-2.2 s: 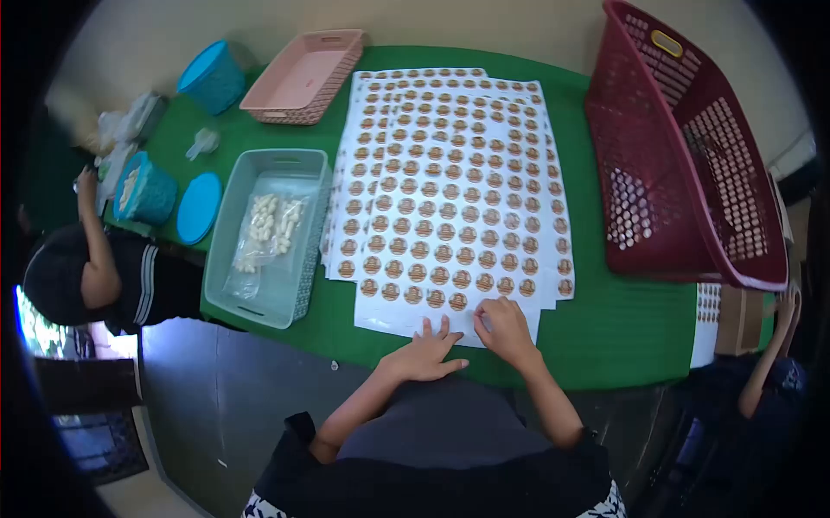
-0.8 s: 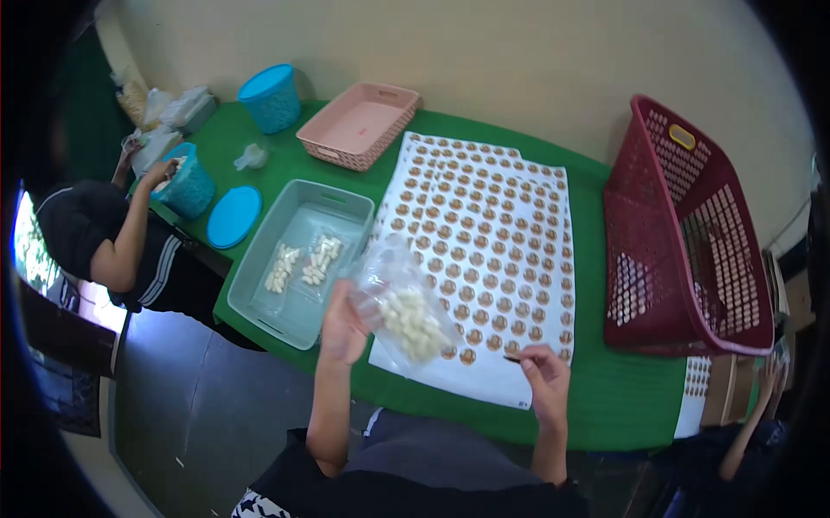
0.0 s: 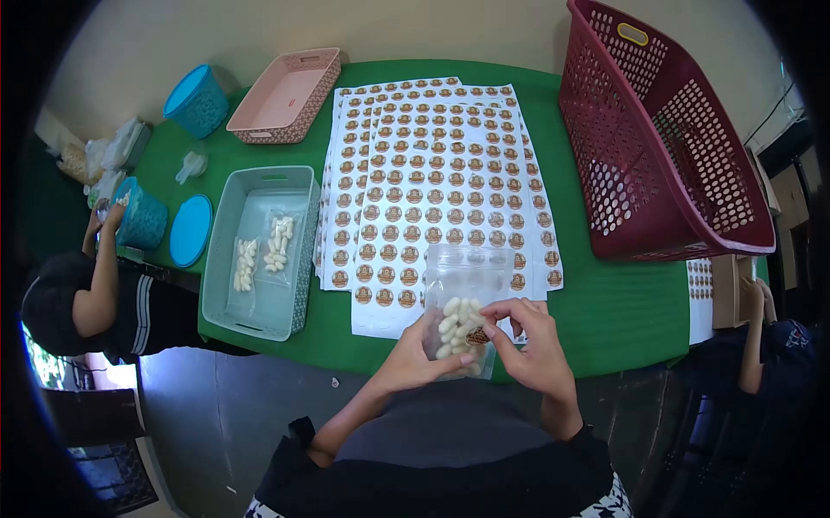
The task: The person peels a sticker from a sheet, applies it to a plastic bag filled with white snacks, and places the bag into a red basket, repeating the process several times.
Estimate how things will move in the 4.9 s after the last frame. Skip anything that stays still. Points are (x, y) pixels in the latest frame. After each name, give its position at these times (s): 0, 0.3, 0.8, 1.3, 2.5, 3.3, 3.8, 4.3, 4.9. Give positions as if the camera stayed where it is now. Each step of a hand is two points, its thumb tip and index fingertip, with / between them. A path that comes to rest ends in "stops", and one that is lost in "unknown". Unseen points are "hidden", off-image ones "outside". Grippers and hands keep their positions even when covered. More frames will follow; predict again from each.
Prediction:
clear plastic bag of white snacks: (463, 313) (462, 316) (455, 309) (468, 315) (466, 298) (460, 288) (468, 289) (470, 293) (464, 309)
round brown sticker: (477, 337) (466, 336) (457, 319) (474, 332) (467, 310) (461, 299) (470, 301) (469, 311) (466, 323)
left hand: (468, 358)/(461, 315) (469, 355)/(460, 318) (462, 334)/(455, 309) (466, 337)/(463, 319) (461, 311)/(456, 301) (449, 296)/(455, 285) (460, 299)/(461, 291) (477, 332)/(463, 302) (445, 294)/(437, 263)
right hand: (491, 331)/(486, 316) (480, 328)/(478, 310) (464, 320)/(500, 280) (471, 312)/(463, 308) (473, 298)/(464, 291) (463, 310)/(458, 295) (476, 301)/(465, 296) (472, 301)/(468, 297) (463, 327)/(458, 316)

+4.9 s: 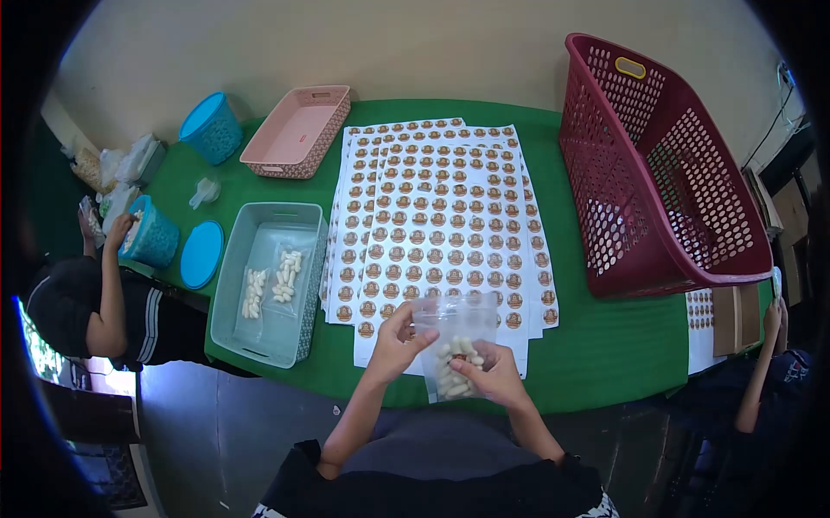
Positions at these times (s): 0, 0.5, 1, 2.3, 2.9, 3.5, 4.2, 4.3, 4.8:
clear plastic bag of white snacks: (458, 347) (455, 370) (458, 358) (456, 356) (443, 342) (444, 336) (451, 339) stops
round brown sticker: (459, 360) (459, 379) (457, 365) hidden hidden hidden hidden hidden (458, 345)
left hand: (439, 333)/(434, 305) (453, 343)/(455, 339) (446, 334)/(453, 324) (455, 349)/(462, 341) (433, 330)/(432, 325) (428, 329)/(422, 320) (448, 349)/(447, 326) (459, 353)/(452, 327) (449, 346)/(445, 319)
right hand: (456, 364)/(452, 354) (465, 345)/(458, 337) (482, 340)/(474, 333) (466, 352)/(461, 339) (462, 345)/(460, 334) (470, 344)/(468, 344) (462, 345)/(482, 320) (460, 346)/(473, 327) (470, 351)/(471, 333)

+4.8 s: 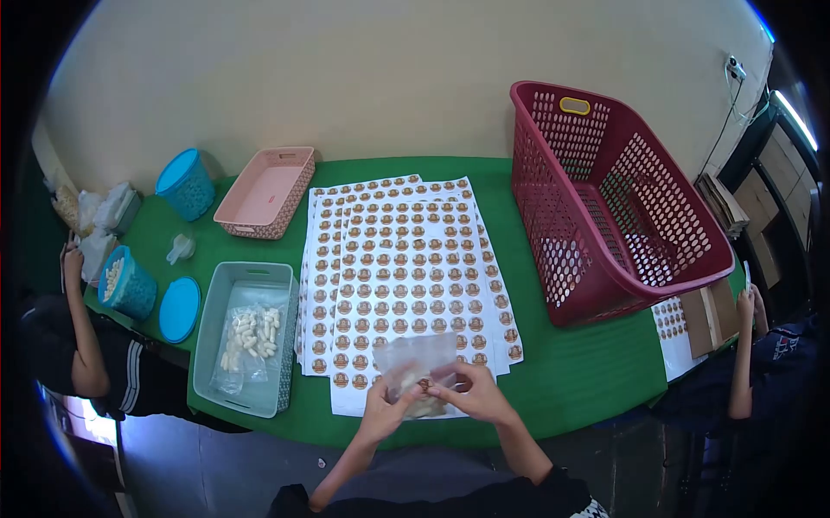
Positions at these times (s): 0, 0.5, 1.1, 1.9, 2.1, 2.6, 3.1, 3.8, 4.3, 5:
clear plastic bag of white snacks: (418, 374) (685, 250) hidden hidden hidden hidden hidden hidden hidden hidden
round brown sticker: (424, 385) (684, 254) hidden hidden hidden hidden hidden hidden hidden hidden
clear plastic bag of white snacks: (243, 335) (243, 335) (243, 335) (218, 345) (263, 362) (404, 388) (329, 347) (289, 351) (300, 368) (343, 373)
left hand: (416, 387)/(411, 363) (282, 353)/(270, 340) (239, 364)/(256, 363) (249, 362)/(225, 355) (281, 368)/(258, 347) (353, 423)/(367, 359) (333, 364)/(332, 349) (284, 368)/(286, 351) (302, 385)/(300, 368) (351, 395)/(345, 378)
right hand: (435, 388)/(435, 372) (696, 267)/(709, 263) (678, 266)/(690, 257) (605, 325)/(623, 303) (508, 352)/(526, 322) (423, 409)/(421, 388) (443, 376)/(443, 361) (425, 416)/(427, 393) (428, 417)/(428, 393) (454, 384)/(461, 358)

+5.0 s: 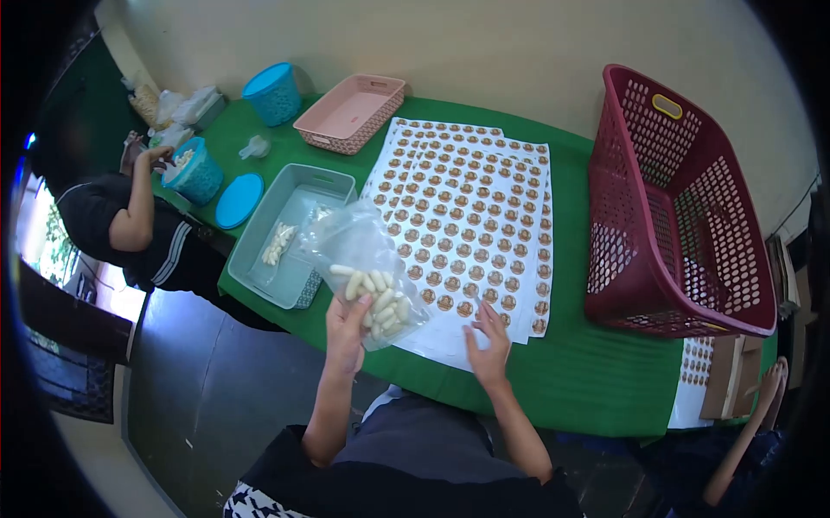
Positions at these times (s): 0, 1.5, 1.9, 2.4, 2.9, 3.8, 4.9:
clear plastic bag of white snacks: (364, 276) (442, 285) (439, 297) (464, 324) (467, 300) (451, 318) (468, 323)
round brown sticker: (464, 308) (454, 309) (452, 313) (467, 345) (466, 324) (465, 335) (461, 339)
left hand: (363, 297)/(364, 281) (436, 300)/(441, 289) (449, 324)/(443, 300) (461, 350)/(458, 326) (457, 325)/(455, 311) (458, 337)/(458, 323) (467, 343)/(458, 313)
right hand: (468, 330)/(483, 306) (459, 320)/(457, 308) (461, 335)/(459, 319) (464, 347)/(471, 339) (464, 321)/(458, 320) (485, 333)/(483, 320) (465, 344)/(462, 332)

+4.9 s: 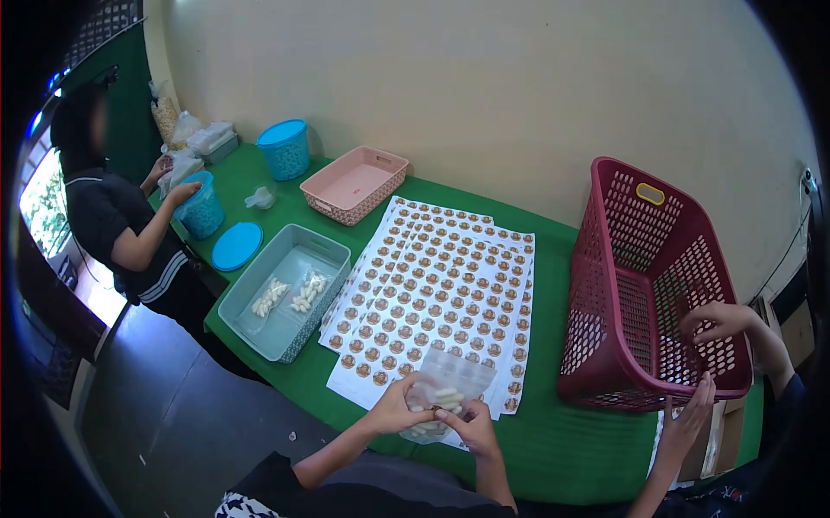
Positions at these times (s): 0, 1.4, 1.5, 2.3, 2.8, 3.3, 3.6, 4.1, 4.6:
clear plastic bag of white snacks: (444, 396) (457, 408) (458, 404) (441, 413) (437, 436) (435, 429) (432, 433) (437, 434) (442, 424)
round brown sticker: (436, 411) hidden hidden (439, 421) (436, 447) (438, 436) (436, 438) (447, 437) (450, 429)
left hand: (441, 413)/(435, 386) (450, 418)/(450, 400) (449, 415)/(448, 397) (440, 412)/(434, 398) (442, 401)/(444, 400) (441, 389)/(447, 386) (442, 393)/(449, 392) (446, 393)/(456, 388) (446, 388)/(457, 385)
right hand: (439, 414)/(437, 404) (452, 421)/(454, 409) (454, 420)/(456, 408) (439, 429)/(438, 417) (450, 423)/(446, 410) (454, 395)/(451, 384) (452, 398)/(449, 387) (463, 396)/(459, 393) (470, 392)/(471, 393)

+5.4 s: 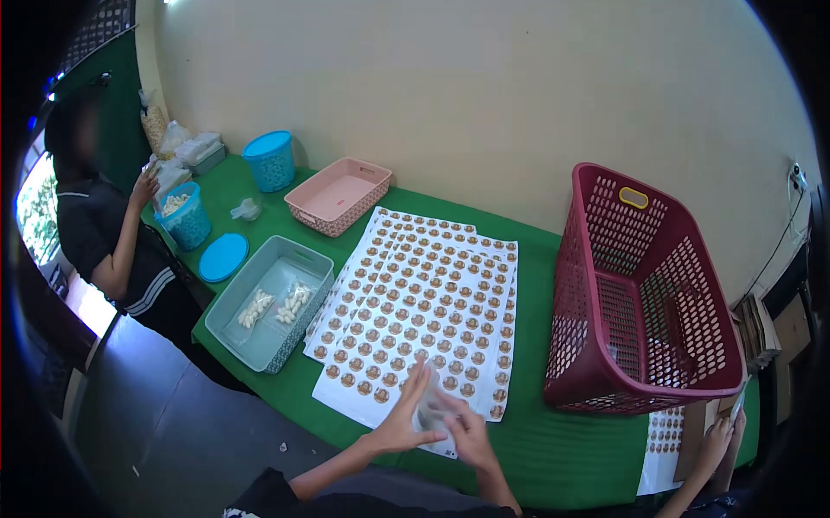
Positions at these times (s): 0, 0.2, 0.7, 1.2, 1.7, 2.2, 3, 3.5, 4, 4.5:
clear plastic bag of white snacks: (434, 404) (430, 416) (423, 430) (413, 436) (428, 413) (455, 415) (681, 319) hidden hidden hidden
left hand: (445, 425)/(425, 368) (425, 395)/(430, 379) (427, 412)/(423, 409) (411, 416)/(408, 406) (419, 409)/(434, 402) (448, 431)/(445, 416) (339, 396)/(331, 383) (263, 386)/(260, 376) (197, 350)/(196, 345) (190, 326)/(191, 321)
right hand: (451, 409)/(445, 392) (456, 410)/(467, 386) (444, 410)/(445, 406) (452, 421)/(456, 417) (459, 435)/(466, 423) (475, 394)/(469, 393) (698, 330)/(724, 325) (690, 347)/(710, 340) (255, 350)/(257, 325) (263, 327)/(267, 309)

